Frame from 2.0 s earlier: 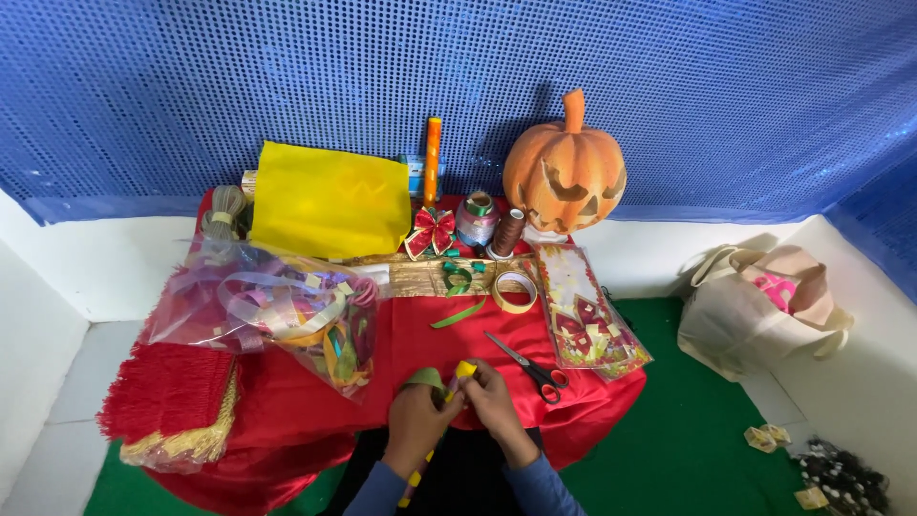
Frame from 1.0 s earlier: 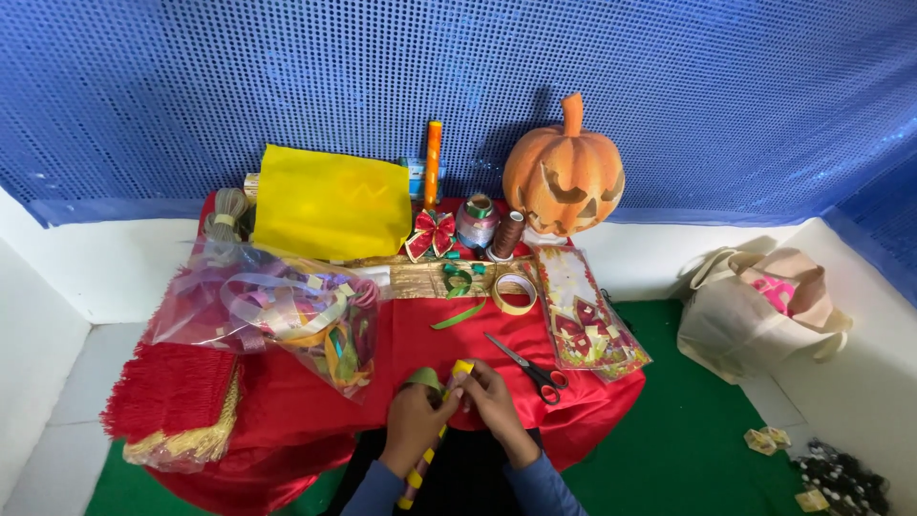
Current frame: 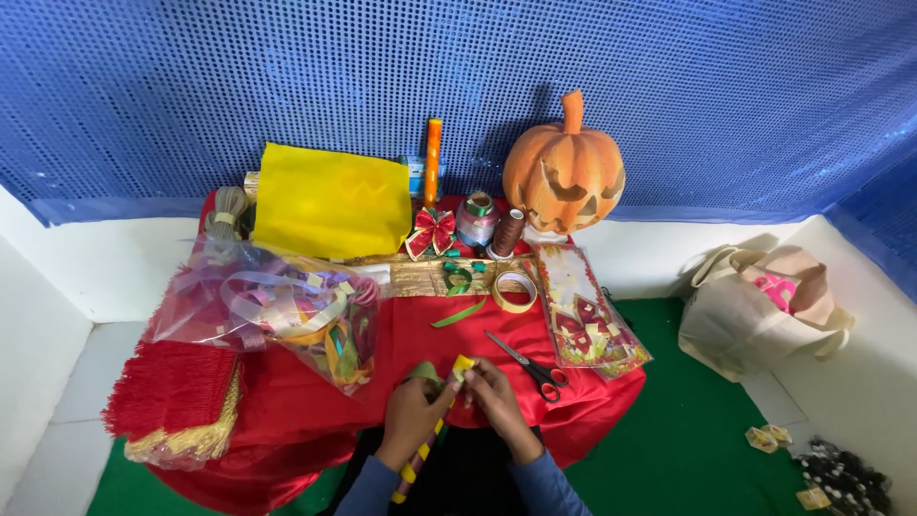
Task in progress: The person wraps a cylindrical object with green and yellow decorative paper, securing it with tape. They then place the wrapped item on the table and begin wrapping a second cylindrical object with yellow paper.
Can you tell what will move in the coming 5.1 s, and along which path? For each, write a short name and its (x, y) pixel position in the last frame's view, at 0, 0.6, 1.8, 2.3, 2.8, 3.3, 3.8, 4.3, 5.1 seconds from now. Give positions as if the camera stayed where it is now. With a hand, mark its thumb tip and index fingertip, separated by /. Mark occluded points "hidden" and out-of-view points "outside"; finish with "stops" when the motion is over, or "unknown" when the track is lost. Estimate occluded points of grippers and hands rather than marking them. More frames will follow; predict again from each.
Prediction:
yellow tube with purple spiral stripes: (433, 429) (439, 412) (431, 410) (433, 409) (440, 414) (453, 445) (447, 444) (450, 451) (425, 435)
wide green glitter ribbon: (426, 373) (430, 374) (431, 384) (432, 403) (435, 444) (460, 471) (461, 460) (465, 466) (464, 438)
left hand: (461, 381)/(430, 407) (463, 394)/(446, 399) (460, 398)/(451, 386) (467, 402)/(467, 382) (462, 406)/(449, 388) (460, 430)/(449, 419) (445, 453)/(436, 423) (447, 458)/(458, 461) (415, 432)/(438, 435)
right hand: (466, 372)/(461, 373) (468, 364)/(465, 370) (486, 389)/(493, 362) (469, 410)/(458, 405) (479, 437)/(470, 450) (469, 427)/(474, 433) (451, 449)/(451, 456) (454, 447)/(457, 456) (474, 434)/(477, 442)

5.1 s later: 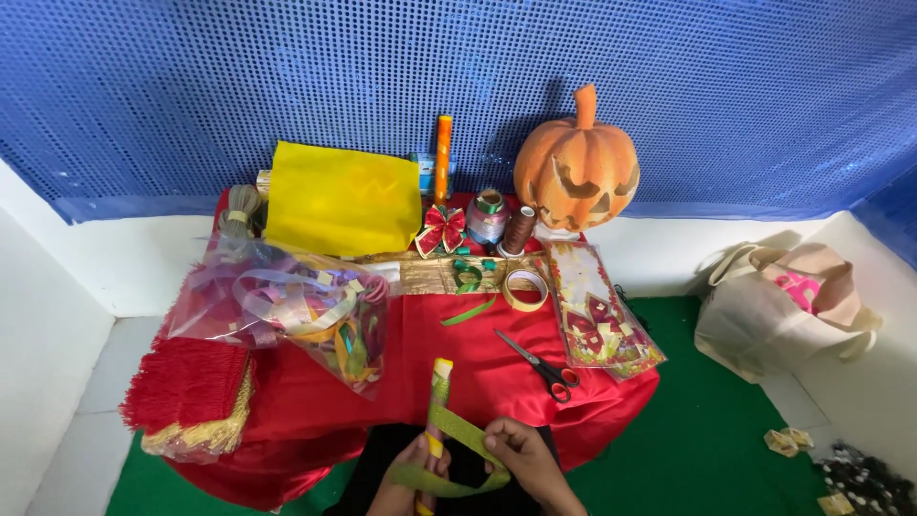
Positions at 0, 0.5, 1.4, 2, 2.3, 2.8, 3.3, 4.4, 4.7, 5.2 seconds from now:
yellow tube with purple spiral stripes: (434, 437) (426, 437) (463, 452) (476, 441) (462, 429) (458, 429) (461, 432) (471, 444) (472, 436) (469, 425)
wide green glitter ribbon: (473, 441) (457, 432) (473, 448) (485, 431) (475, 424) (473, 427) (475, 425) (475, 432) (475, 429) (472, 419)
left hand: (423, 434)/(446, 437) (415, 436)/(441, 443) (451, 449)/(481, 468) (471, 458)/(473, 478) (452, 449)/(466, 470) (450, 447)/(464, 469) (449, 443)/(469, 475) (454, 454)/(487, 473) (444, 443)/(485, 459) (461, 459)/(468, 453)
right hand: (483, 438)/(486, 445) (481, 437)/(486, 448) (494, 447)/(466, 413) (488, 423)/(486, 420) (485, 422)/(483, 417) (476, 436)/(476, 441) (481, 429)/(486, 440) (478, 447)/(456, 442) (482, 437)/(465, 438) (477, 427)/(473, 426)

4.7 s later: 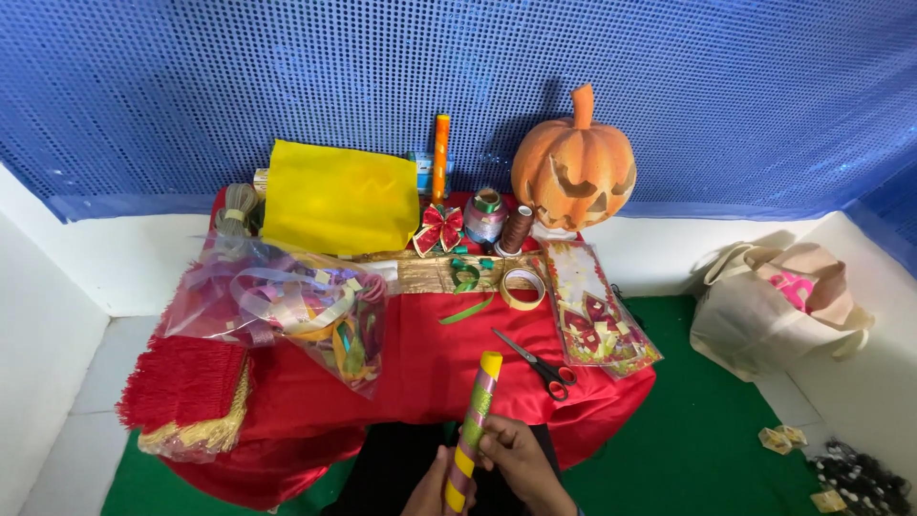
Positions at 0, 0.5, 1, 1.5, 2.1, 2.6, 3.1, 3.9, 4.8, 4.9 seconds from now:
yellow tube with purple spiral stripes: (470, 437) (467, 426) (458, 426) (452, 424) (459, 425) (456, 425) (468, 432) (469, 419) (461, 427) (461, 430)
left hand: (441, 444)/(483, 460) (459, 460)/(466, 453) (441, 451)/(475, 460) (435, 442)/(469, 459) (442, 446)/(469, 465) (437, 447)/(471, 465) (456, 457)/(479, 469) (458, 454)/(460, 442) (448, 450)/(475, 464) (450, 453)/(474, 467)
right hand: (480, 438)/(463, 438) (475, 428)/(471, 426) (472, 431)/(468, 418) (476, 429)/(480, 434) (474, 433)/(476, 433) (470, 433)/(474, 436) (475, 445)/(452, 431) (470, 428)/(466, 421) (467, 443)/(456, 437) (469, 445)/(449, 435)

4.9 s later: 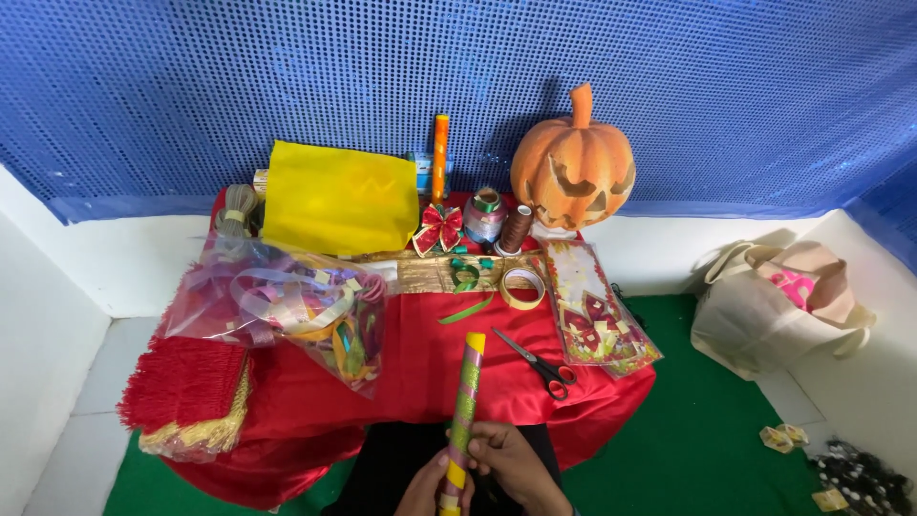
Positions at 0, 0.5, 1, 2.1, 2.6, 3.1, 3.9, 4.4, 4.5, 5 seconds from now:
yellow tube with purple spiral stripes: (460, 429) (472, 413) (472, 404) (465, 424) (461, 419) (449, 415) (421, 416) (427, 420) (426, 418) (424, 408)
wide green glitter ribbon: (461, 427) (472, 417) (471, 416) (465, 434) (462, 433) (455, 431) (458, 444) (458, 446) (452, 438) (454, 420)
left hand: (449, 451)/(473, 466) (470, 468)/(464, 448) (469, 466)/(470, 446) (450, 486)/(473, 488) (457, 474)/(488, 480) (443, 447)/(456, 423) (430, 430)/(439, 416) (434, 434)/(447, 418) (436, 431)/(446, 412) (441, 417)/(443, 395)
right hand: (468, 444)/(448, 434) (473, 430)/(469, 425) (476, 425)/(469, 416) (470, 450)/(446, 447) (474, 449)/(457, 453) (467, 445)/(460, 435) (477, 435)/(482, 436) (477, 425)/(481, 436) (473, 428)/(476, 438) (476, 435)/(469, 448)

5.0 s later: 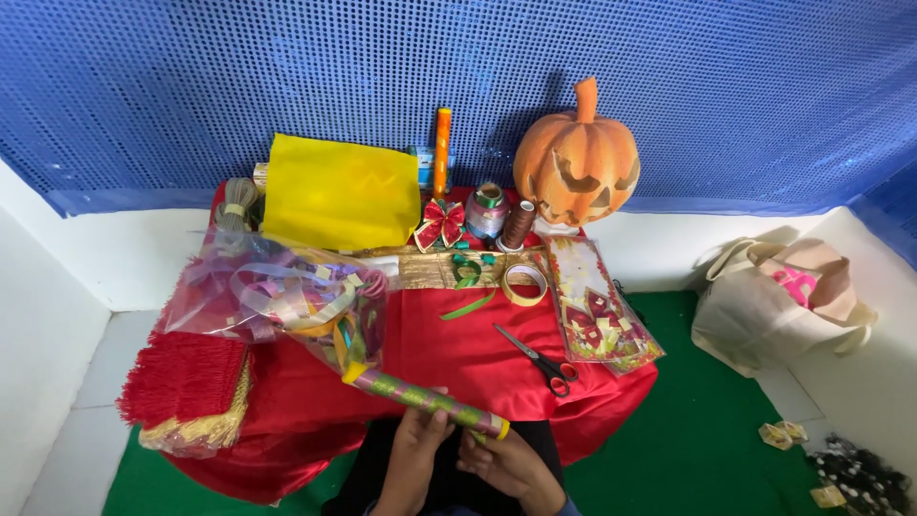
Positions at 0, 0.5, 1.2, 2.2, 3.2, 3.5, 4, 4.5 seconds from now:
yellow tube with purple spiral stripes: (426, 403) (427, 403) (418, 400) (415, 403) (436, 379) (426, 388) (414, 360) (415, 299)
wide green glitter ribbon: (456, 416) (457, 415) (453, 414) (439, 410) (440, 387) (429, 391) (415, 363) (416, 302)
left hand: (442, 412)/(444, 390) (438, 409)/(443, 391) (429, 403)/(432, 387) (430, 406)/(435, 399) (467, 433)/(465, 427) (465, 434)/(461, 425) (447, 413)/(449, 411) (435, 346)/(435, 336)
right hand: (477, 431)/(470, 443) (476, 425)/(472, 441) (468, 426)/(496, 394) (473, 423)/(476, 410) (475, 427)/(476, 424) (472, 424)/(472, 421) (488, 413)/(487, 406) (577, 365)/(574, 355)

